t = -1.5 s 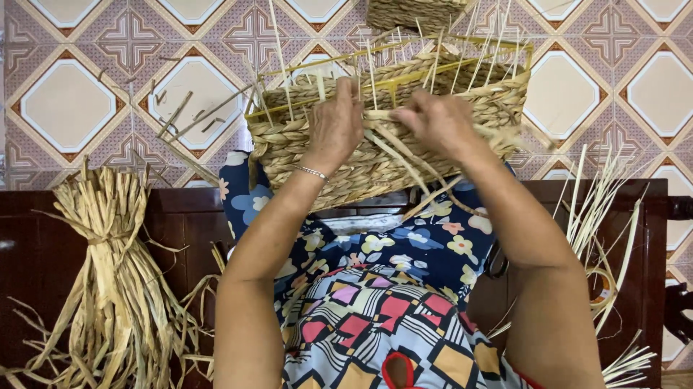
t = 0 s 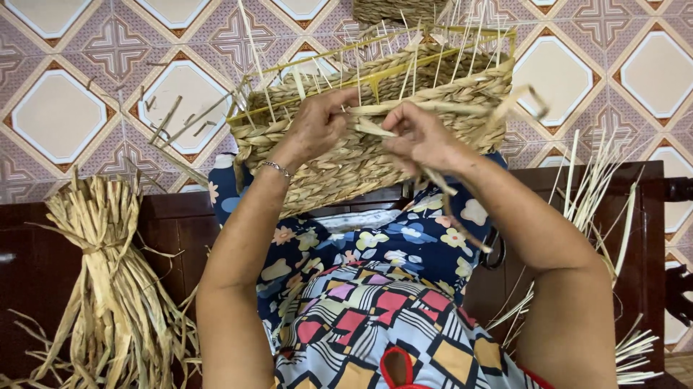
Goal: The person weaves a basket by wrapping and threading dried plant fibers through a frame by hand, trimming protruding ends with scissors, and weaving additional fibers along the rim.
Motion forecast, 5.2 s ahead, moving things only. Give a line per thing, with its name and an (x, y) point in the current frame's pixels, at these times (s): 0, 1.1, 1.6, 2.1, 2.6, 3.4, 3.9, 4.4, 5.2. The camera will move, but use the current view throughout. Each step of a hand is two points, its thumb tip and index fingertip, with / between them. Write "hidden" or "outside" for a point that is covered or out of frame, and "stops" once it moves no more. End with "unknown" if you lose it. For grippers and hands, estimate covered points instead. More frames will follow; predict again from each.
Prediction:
woven basket with yellow wire frame: (370, 132) (372, 129) (374, 128) (375, 130) (388, 128) (395, 129) (390, 130) stops
black-handled scissors: (493, 246) (493, 246) (493, 246) (493, 246) (493, 246) (489, 235) (522, 207) (480, 150) (619, 174)
long dried weaving fiber: (433, 108) (417, 152) (418, 153) (421, 161) (416, 157) (431, 171) (422, 167) (410, 157) (446, 146)
left hand: (337, 117)/(358, 93) (357, 123)/(354, 118) (358, 94)/(353, 83) (360, 99)/(346, 64) (364, 105)/(340, 56) (422, 102)/(419, 98) (417, 99)/(412, 98) (413, 102)/(409, 99) (435, 139)/(432, 134)
right hand: (386, 138)/(386, 130) (370, 114)/(386, 105) (395, 115)/(415, 107) (523, 115)/(549, 76) (530, 147)/(533, 147) (479, 251)/(494, 243) (503, 217)/(510, 184) (460, 169)/(465, 149) (603, 199)/(579, 153)

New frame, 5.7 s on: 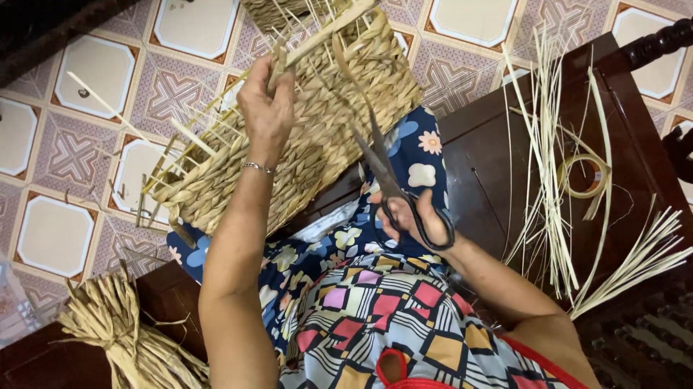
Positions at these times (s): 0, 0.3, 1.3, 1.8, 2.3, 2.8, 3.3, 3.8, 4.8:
woven basket with yellow wire frame: (290, 132) (292, 127) (294, 153) (299, 129) (282, 135) (284, 132) (283, 130) (259, 136) (251, 141)
black-handled scissors: (394, 189) (434, 141) (625, 78) (580, 103) (440, 126) (413, 105) (446, 105) (461, 159) (423, 181)
long dried weaving fiber: (330, 30) (333, 43) (365, 78) (367, 138) (353, 133) (353, 133) (353, 133) (324, 118) (332, 124)
left hand: (285, 76)/(285, 59) (292, 85)/(293, 77) (317, 108)/(309, 112) (361, 157)/(348, 124) (346, 79)/(368, 66) (369, 56)/(363, 64) (366, 44)/outside (208, 116)/(209, 116) (225, 126)/(212, 122)
right hand: (430, 195)/(369, 200) (452, 147)/(411, 141) (638, 85)/(587, 77) (597, 90)/(575, 80) (430, 154)/(451, 115) (416, 125)/(424, 91) (424, 134)/(442, 108) (456, 175)/(471, 153) (383, 140)/(381, 121)

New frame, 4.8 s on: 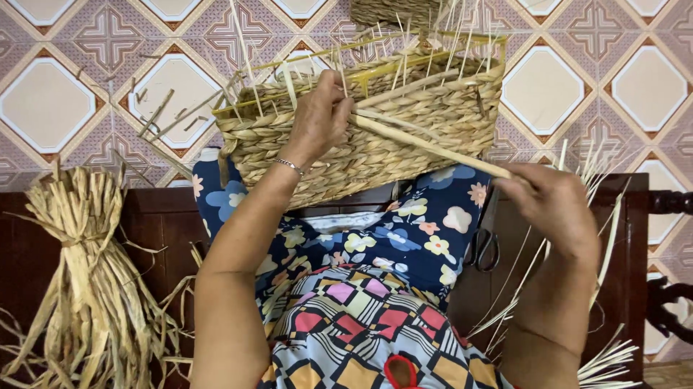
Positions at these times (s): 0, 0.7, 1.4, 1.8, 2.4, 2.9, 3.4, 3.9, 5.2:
woven basket with yellow wire frame: (363, 124) (358, 121) (361, 119) (361, 117) (368, 120) (370, 123) (370, 111) stops
long dried weaving fiber: (428, 146) (431, 141) (379, 86) (398, 98) (379, 94) (381, 80) (383, 66) (386, 53) (394, 83)
left hand: (349, 100)/(342, 91) (352, 103)/(348, 92) (354, 107)/(354, 101) (346, 104)/(352, 93) (346, 92)/(365, 90) (313, 81)/(308, 77) (266, 7)/(258, 4) (373, 83)/(366, 87) (333, 28)/(334, 24)
right hand: (494, 184)/(498, 168) (529, 166)/(520, 154) (378, 116)/(384, 113) (366, 121)/(363, 102) (357, 118)/(359, 99) (369, 117)/(365, 100) (357, 105)/(358, 90) (368, 105)/(373, 93) (416, 59)/(416, 51)

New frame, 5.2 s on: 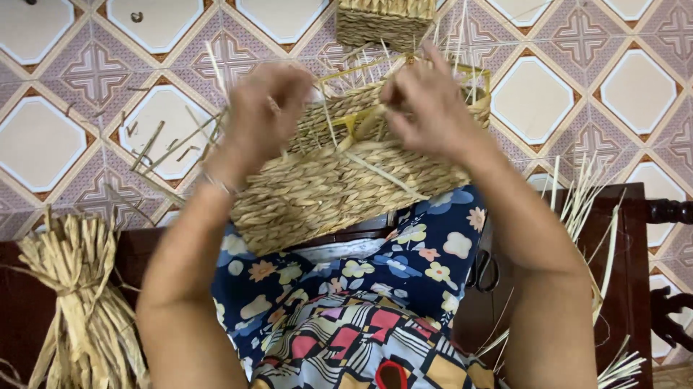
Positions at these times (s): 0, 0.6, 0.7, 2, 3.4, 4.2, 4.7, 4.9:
woven basket with yellow wire frame: (355, 160) (340, 165) (341, 166) (334, 164) (342, 160) stops
long dried weaving fiber: (374, 119) (385, 142) (386, 148) (373, 145) (393, 168) (491, 123) (404, 127) (398, 133)
left hand: (308, 86)/(308, 81) (327, 150)/(342, 152) (333, 151)/(347, 157) (343, 140)/(358, 134) (364, 130)/(356, 106) (378, 163)/(379, 144) (381, 146)/(372, 142) (376, 131)/(371, 131)
right hand: (393, 104)/(392, 97) (408, 136)/(424, 147) (402, 150)/(429, 162) (387, 155)/(395, 155) (389, 142)/(406, 142) (387, 133)/(407, 137) (389, 131)/(415, 115) (395, 132)/(411, 122)

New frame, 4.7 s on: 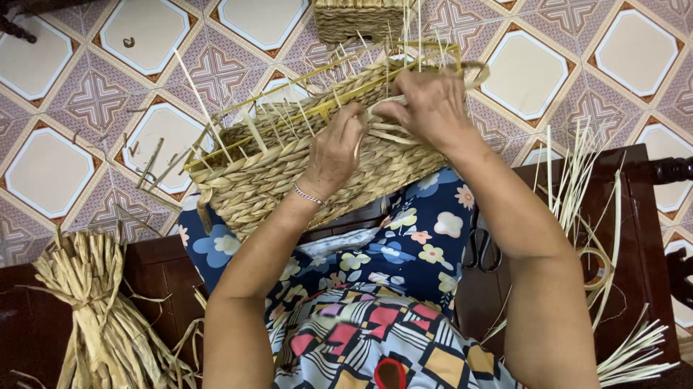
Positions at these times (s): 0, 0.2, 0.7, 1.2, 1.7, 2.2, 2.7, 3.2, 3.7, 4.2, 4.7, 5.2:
woven basket with yellow wire frame: (330, 146) (331, 145) (330, 142) (332, 146) (333, 147) (334, 144) (329, 148) (323, 151) (303, 163) (299, 167) (304, 157) (320, 156)
tied bundle of dried plant fibers: (100, 316) (100, 316) (100, 316) (100, 316) (100, 316) (100, 316) (100, 316) (100, 316) (100, 316) (100, 316) (100, 316) outside
long dried weaving fiber: (390, 105) (386, 113) (392, 120) (387, 117) (420, 125) (395, 117) (397, 118) hidden hidden hidden hidden hidden
left hand: (369, 127)/(359, 123) (364, 113)/(359, 113) (367, 108)/(375, 97) (369, 132)/(383, 97) (390, 113)/(382, 101) (375, 103)/(375, 101) (374, 93)/(366, 71) (212, 175)/(163, 164) (173, 153)/(168, 143) (180, 146)/(168, 137) (190, 136)/(171, 127) (146, 299)/(81, 317)
right hand: (377, 111)/(401, 93) (383, 112)/(399, 100) (397, 133)/(411, 123) (396, 117)/(399, 113) (394, 103)/(403, 102) (395, 101)/(413, 104) (396, 101)/(445, 52) (391, 102)/(463, 50) (385, 125)/(450, 82) (394, 147)/(457, 114) (417, 141)/(459, 112) (421, 153)/(450, 123)

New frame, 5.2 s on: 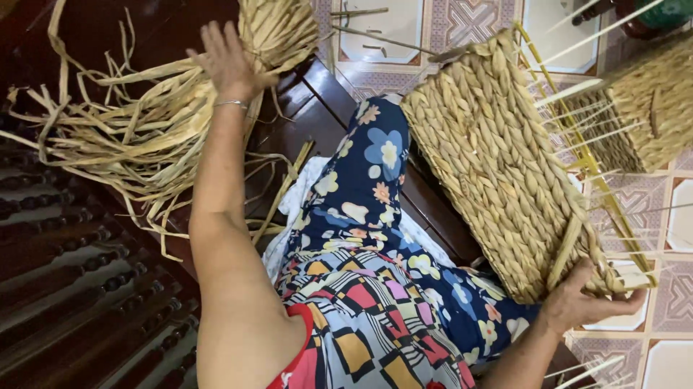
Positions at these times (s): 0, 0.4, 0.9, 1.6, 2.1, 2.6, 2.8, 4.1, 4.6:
tied bundle of dried plant fibers: (195, 97) (214, 117) (300, 157) (288, 158) (288, 159) (277, 170) (277, 169) (295, 167) (321, 167)
left hand: (280, 75)/(232, 19) (280, 103)/(246, 65) (344, 172)/(343, 133) (348, 180)/(347, 125) (350, 175)/(344, 121) (351, 162)/(369, 140) (353, 159)/(359, 148) (366, 165)/(356, 95) (352, 176)/(362, 107)
right hand: (585, 273)/(640, 289) (626, 270)/(641, 269) (457, 182)/(449, 173) (454, 159)/(448, 149) (398, 179)/(400, 182) (367, 167)/(373, 168) (369, 168)/(374, 172) (408, 169)/(412, 172) (461, 149)/(462, 154)

